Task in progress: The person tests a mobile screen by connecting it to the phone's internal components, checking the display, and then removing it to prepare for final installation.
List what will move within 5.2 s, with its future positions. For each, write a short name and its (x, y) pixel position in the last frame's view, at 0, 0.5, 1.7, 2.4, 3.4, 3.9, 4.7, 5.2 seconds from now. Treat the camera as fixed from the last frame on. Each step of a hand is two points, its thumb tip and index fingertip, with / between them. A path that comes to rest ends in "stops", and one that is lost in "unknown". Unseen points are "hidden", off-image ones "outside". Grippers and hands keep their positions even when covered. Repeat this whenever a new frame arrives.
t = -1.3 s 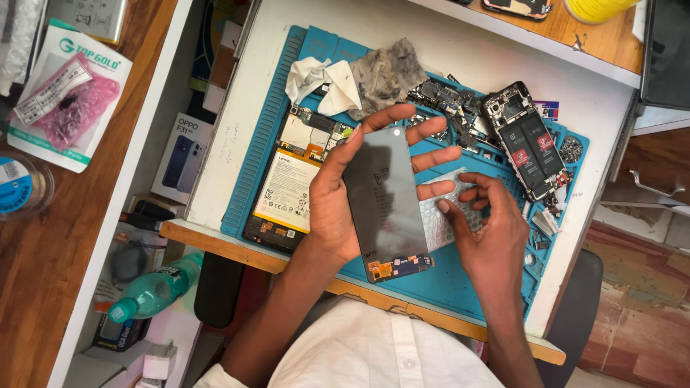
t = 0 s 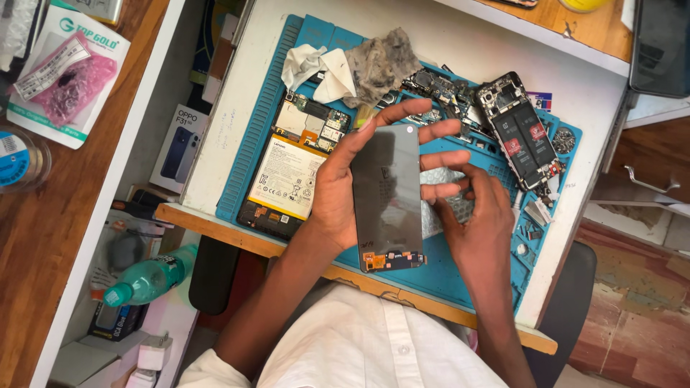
black replacement phone screen: (387, 197) (390, 209) (388, 194) (389, 184) (455, 202) (557, 181) (436, 192) (426, 191)
bubble wrap sleeve: (436, 207) (436, 207) (436, 207) (436, 207) (436, 207) (425, 199) (432, 192) (424, 191)
left hand: (362, 123)/(423, 109) (365, 130)/(429, 116) (373, 118)/(432, 111) (354, 98)/(430, 96) (352, 147)/(400, 110) (399, 240)/(424, 164) (393, 225)/(419, 144) (392, 220)/(412, 149)
right hand: (437, 203)/(458, 165) (446, 205)/(461, 169) (470, 186)/(462, 194) (456, 183)/(436, 192) (499, 208)/(491, 192) (599, 200)/(595, 195) (464, 202)/(465, 205) (473, 209)/(482, 200)

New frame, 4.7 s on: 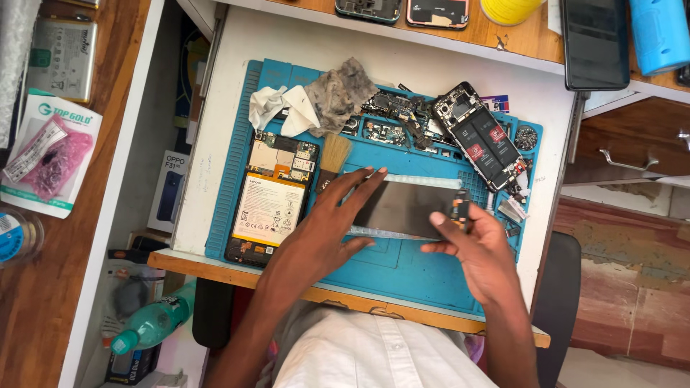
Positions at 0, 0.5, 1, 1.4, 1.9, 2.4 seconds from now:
black replacement phone screen: (408, 209) (400, 208) (398, 210) stops
bubble wrap sleeve: (408, 207) (400, 207) (398, 210) (391, 209) stops
left hand: (372, 246)/(381, 169) (371, 241)/(377, 173) (370, 242)/(376, 172) (344, 244)/(341, 191) (340, 233)/(333, 219) (339, 233)/(336, 209)
right hand: (438, 214)/(439, 215) (447, 219)/(457, 207) (441, 222)/(455, 207) (444, 214)/(458, 187) (394, 235)/(402, 185) (391, 240)/(409, 189)

